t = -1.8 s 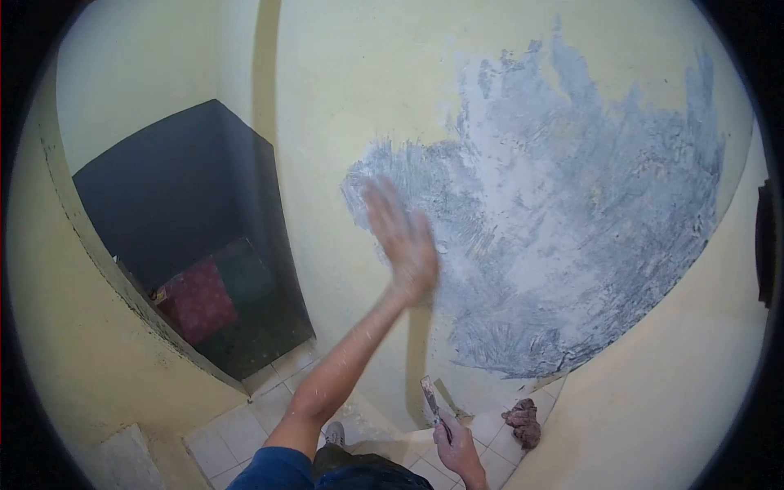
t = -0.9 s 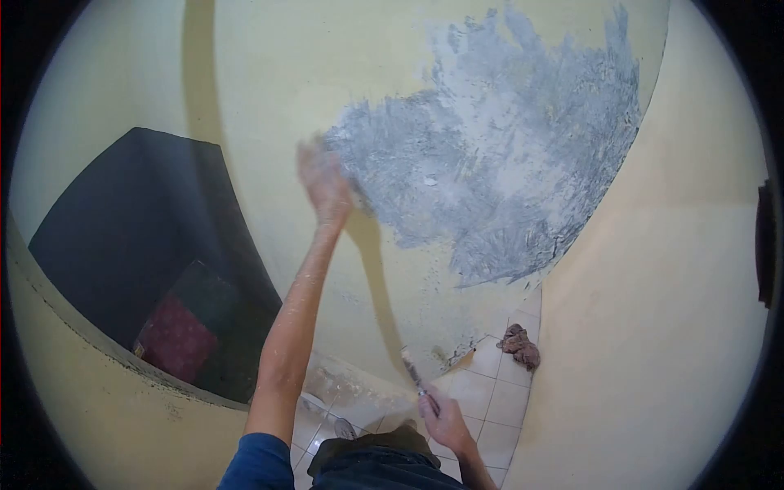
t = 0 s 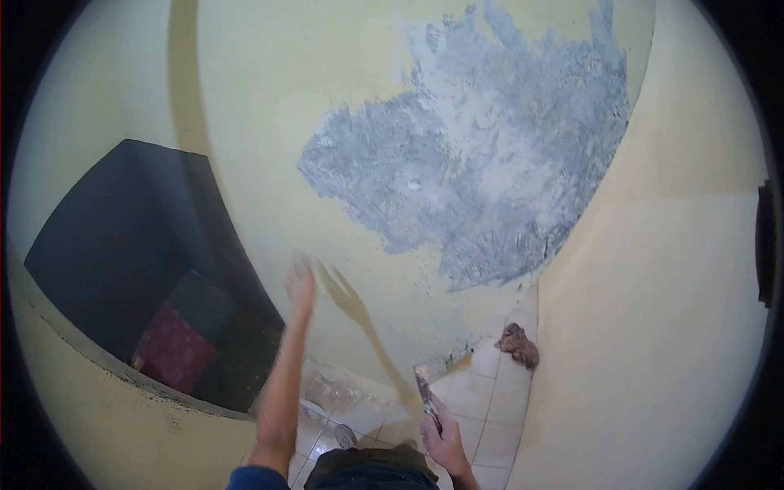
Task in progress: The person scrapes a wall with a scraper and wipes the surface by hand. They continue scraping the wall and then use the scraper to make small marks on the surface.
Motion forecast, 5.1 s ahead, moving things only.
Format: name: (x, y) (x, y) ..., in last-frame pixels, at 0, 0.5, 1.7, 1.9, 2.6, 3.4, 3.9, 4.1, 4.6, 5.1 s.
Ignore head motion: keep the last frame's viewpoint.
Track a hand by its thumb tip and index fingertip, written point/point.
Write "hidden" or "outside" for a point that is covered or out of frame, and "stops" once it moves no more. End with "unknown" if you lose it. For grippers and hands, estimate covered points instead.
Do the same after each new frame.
metal paint scraper: (428, 399) (418, 362) (364, 235) (361, 240) (364, 247) (358, 242) (370, 258) (363, 257) (365, 241) (355, 239)
left hand: (305, 264)/(295, 260) (402, 349)/(406, 348) (358, 222)/(364, 234) (353, 225)/(361, 233) (356, 219)/(364, 235) (354, 221)/(364, 237) (357, 239)/(366, 257) (363, 243)/(370, 259) (352, 220)/(362, 239) (351, 217)/(359, 232)
right hand: (426, 421)/(429, 404) (426, 383)/(424, 364) (375, 263)/(368, 236) (372, 273)/(369, 238) (364, 279)/(365, 240) (365, 274)/(365, 242) (381, 283)/(378, 245) (385, 287)/(378, 251) (371, 261)/(369, 233) (360, 276)/(360, 238)

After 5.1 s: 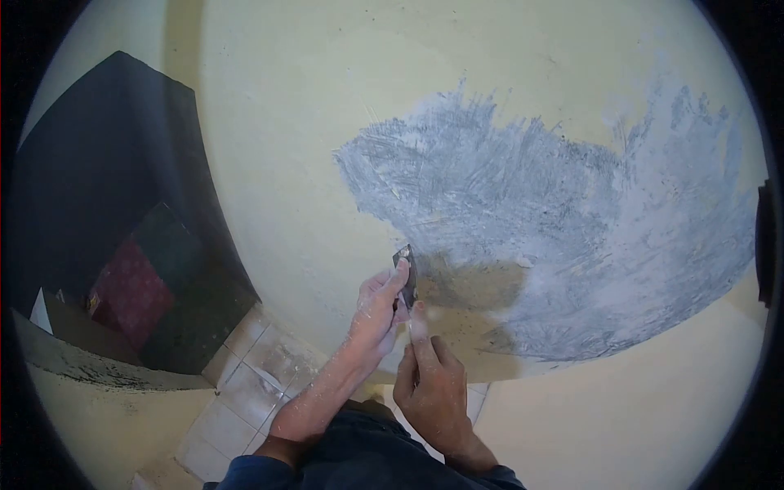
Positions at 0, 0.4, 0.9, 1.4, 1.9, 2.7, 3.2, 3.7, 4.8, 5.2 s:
right hand: (409, 359)/(420, 306) (416, 359)/(425, 312) (418, 357)/(427, 308) (413, 367)/(430, 310) (414, 356)/(427, 309) (413, 350)/(429, 296) (410, 351)/(428, 298) (411, 339)/(423, 293) (413, 309)/(415, 287) (411, 298)/(413, 303)

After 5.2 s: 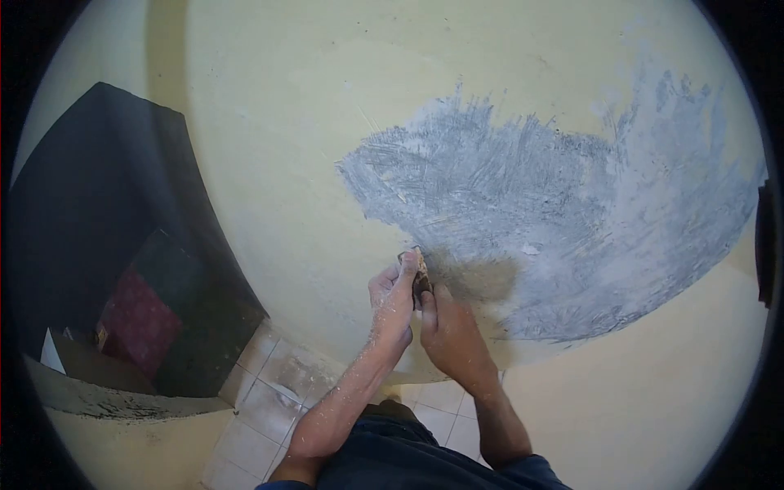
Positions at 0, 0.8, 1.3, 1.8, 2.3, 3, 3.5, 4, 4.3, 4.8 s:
metal paint scraper: (421, 289) (416, 284) (419, 285) (417, 280) (424, 284) (416, 280) (457, 320) (443, 282) (404, 283) (414, 296)
left hand: (409, 249)/(422, 269) (407, 253)/(414, 283) (408, 253)/(416, 281) (405, 252)/(413, 280) (410, 252)/(419, 277) (407, 254)/(411, 285) (399, 296)/(391, 308) (367, 296)/(375, 302) (341, 300)/(328, 288) (393, 323)/(345, 280)
right hand: (427, 296)/(428, 301) (420, 295)/(421, 312) (419, 294)/(422, 311) (418, 291)/(420, 308) (422, 290)/(423, 308) (421, 291)/(422, 310) (509, 325)/(499, 319) (522, 296)/(502, 333) (448, 322)/(452, 348) (454, 349)/(443, 368)

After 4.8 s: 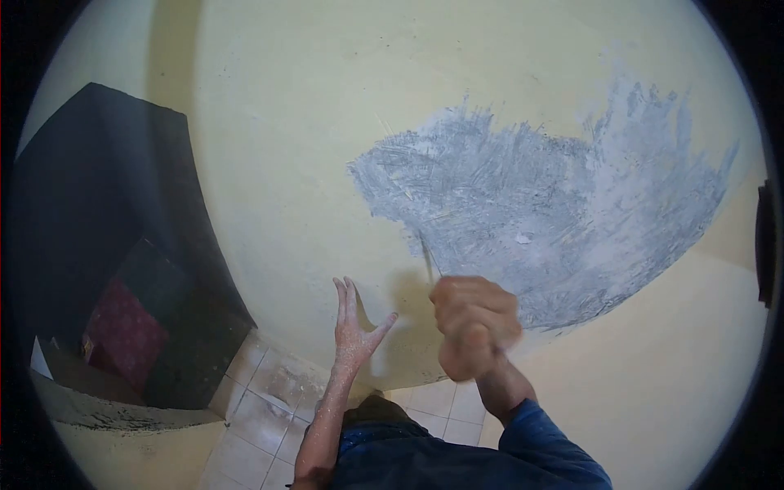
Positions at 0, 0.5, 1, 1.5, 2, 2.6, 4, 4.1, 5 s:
metal paint scraper: (434, 272) (435, 265) (419, 253) (414, 257) (415, 257) (396, 250) (387, 253) (388, 247) (394, 250)
right hand: (473, 314)/(461, 337) (446, 332)/(456, 342) (449, 303)/(441, 326) (415, 304)/(428, 316) (404, 322)/(416, 324) (387, 299)/(402, 310) stops

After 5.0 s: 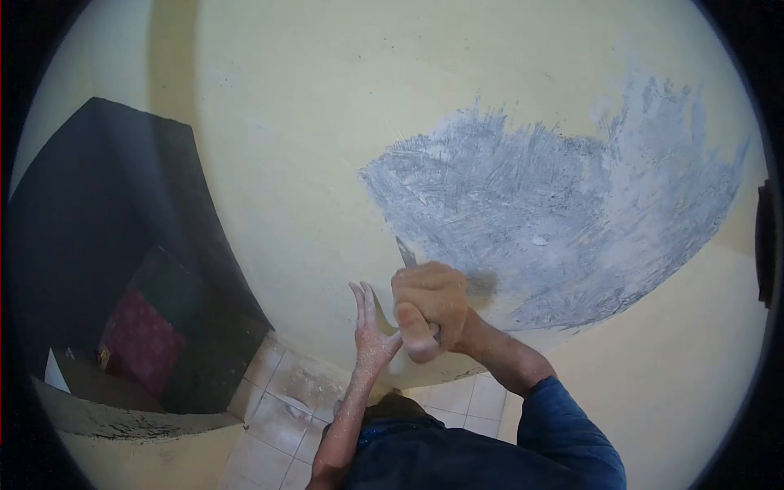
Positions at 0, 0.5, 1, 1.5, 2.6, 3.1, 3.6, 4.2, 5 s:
metal paint scraper: (409, 260) (406, 260) (398, 244) (387, 249) (429, 263) (433, 270) (436, 279) (432, 289) (419, 289)
left hand: (407, 326)/(363, 289) (414, 323)/(360, 279) (414, 326)/(364, 286) (411, 327)/(361, 285) (406, 323)/(359, 290) (410, 337)/(372, 294) (416, 333)/(374, 292) (421, 326)/(379, 291) (414, 333)/(388, 305)
right hand: (405, 313)/(417, 321) (411, 324)/(426, 329) (392, 324)/(407, 319) (401, 327)/(405, 313) (415, 349)/(429, 346) (436, 329)/(443, 328) (427, 346)/(438, 336) (424, 365)/(434, 356) (400, 343)/(411, 345)

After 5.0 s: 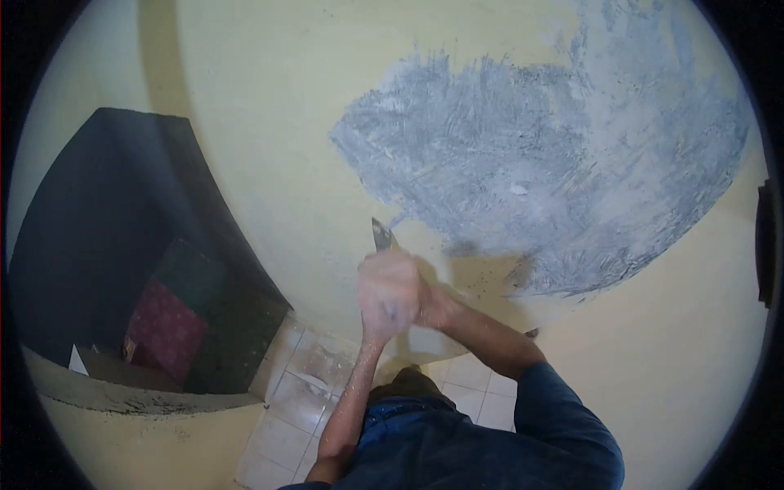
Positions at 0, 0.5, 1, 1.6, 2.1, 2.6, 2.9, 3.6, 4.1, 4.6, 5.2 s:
metal paint scraper: (383, 243) (374, 251) (368, 252) (373, 259) (373, 255) (418, 292) (428, 283) (408, 261) stops
left hand: (405, 298)/(381, 271) (398, 301)/(380, 280) (392, 300)/(381, 285) (380, 303)/(379, 295) (371, 299)/(380, 297) (394, 266)/(407, 270) (406, 241)/(417, 249) (395, 223)/(404, 233) (392, 225)/(398, 234) (397, 224)/(408, 231) (392, 223)/(402, 236)
right hand: (365, 299)/(377, 302) (355, 321)/(363, 312) (347, 305)/(366, 308) (352, 326)/(370, 324) (354, 319)/(369, 317) (456, 347)/(434, 348) (446, 305)/(446, 274) (419, 294)/(417, 259) (414, 296)/(412, 261) (426, 292)/(421, 253) (414, 294)/(410, 259)

